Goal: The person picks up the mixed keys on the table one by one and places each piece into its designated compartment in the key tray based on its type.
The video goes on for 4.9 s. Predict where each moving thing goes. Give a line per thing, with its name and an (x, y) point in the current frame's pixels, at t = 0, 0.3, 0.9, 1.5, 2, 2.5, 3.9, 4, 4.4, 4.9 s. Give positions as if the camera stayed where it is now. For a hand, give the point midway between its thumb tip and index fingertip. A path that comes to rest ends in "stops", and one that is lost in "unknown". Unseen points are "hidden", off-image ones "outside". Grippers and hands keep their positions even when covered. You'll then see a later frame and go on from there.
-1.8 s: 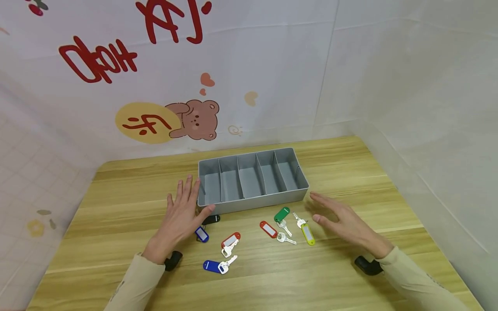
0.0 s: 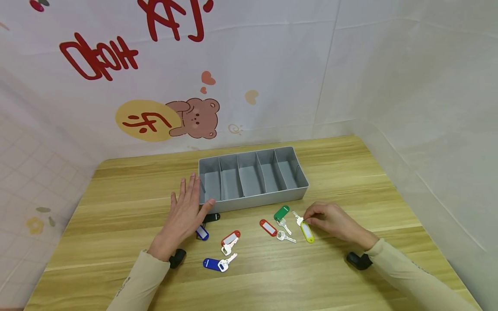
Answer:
key with yellow tag: (305, 229) (307, 227) (310, 219) (314, 206) (310, 192) (298, 176) (289, 184) stops
right hand: (307, 223) (311, 221) (316, 215) (321, 201) (318, 183) (305, 168) (291, 167) (292, 166) (300, 174) (297, 198)

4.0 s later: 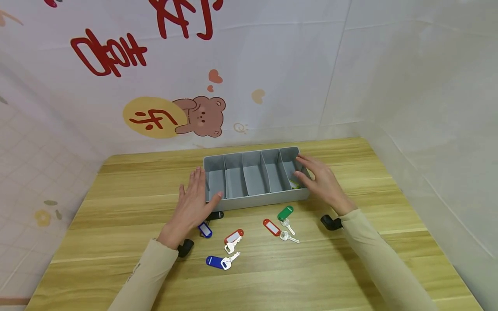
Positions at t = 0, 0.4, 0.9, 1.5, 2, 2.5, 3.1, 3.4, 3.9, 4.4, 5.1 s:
right hand: (297, 167) (305, 175) (302, 199) (291, 216) (286, 219) (282, 222) (282, 222) (282, 222) (285, 222) (288, 220) (295, 219)

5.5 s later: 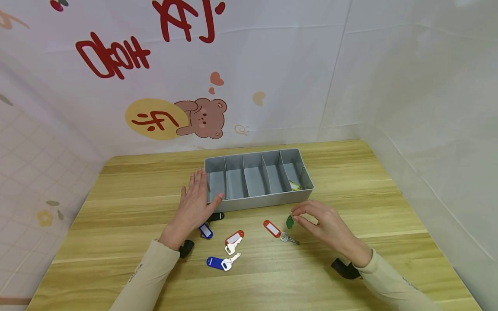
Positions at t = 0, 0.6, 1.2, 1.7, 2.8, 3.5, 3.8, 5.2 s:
key with green tag: (290, 222) (290, 212) (288, 194) (286, 182) (275, 177) (275, 181) stops
right hand: (295, 220) (295, 209) (294, 189) (290, 176) (279, 170) (279, 167) (282, 171) (282, 223)

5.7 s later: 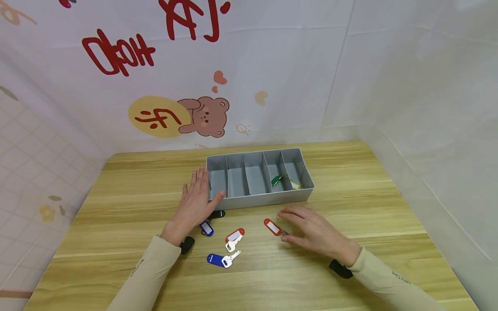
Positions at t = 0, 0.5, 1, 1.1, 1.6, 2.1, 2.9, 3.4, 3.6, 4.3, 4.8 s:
key with red tag: (274, 228) (274, 228) (274, 228) (274, 228) (276, 231) (274, 229) (281, 228) (279, 217) (279, 212) (276, 194) (270, 183)
right hand: (281, 229) (283, 233) (282, 237) (282, 237) (283, 237) (283, 234) (286, 225) (285, 216) (284, 211) (282, 190) (274, 178)

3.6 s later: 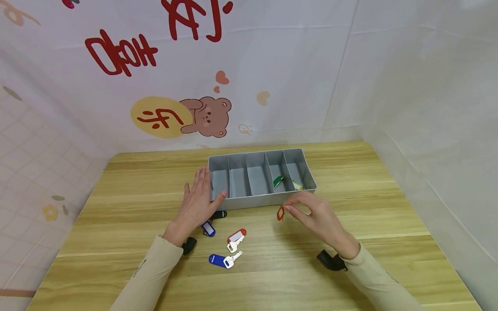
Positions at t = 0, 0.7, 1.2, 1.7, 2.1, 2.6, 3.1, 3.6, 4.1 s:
key with red tag: (281, 213) (279, 194) (273, 183) (263, 177) (261, 179) (259, 182) (263, 188) stops
right hand: (287, 211) (285, 191) (277, 179) (266, 172) (263, 174) (261, 176) (264, 168) (288, 171) (303, 176)

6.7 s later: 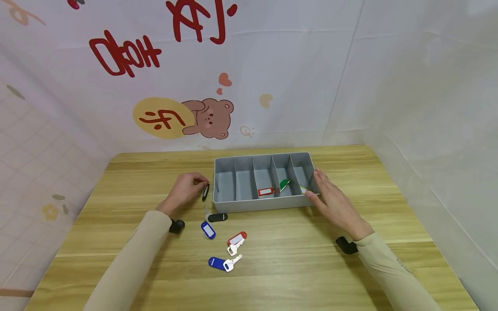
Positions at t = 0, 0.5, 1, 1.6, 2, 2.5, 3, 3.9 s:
key with black tag: (205, 193) (202, 192) (203, 188) (209, 186) (221, 185) (240, 184) (246, 184) (242, 186)
left hand: (206, 184) (202, 183) (200, 183) (205, 180) (219, 178) (238, 177) (245, 178) (247, 177)

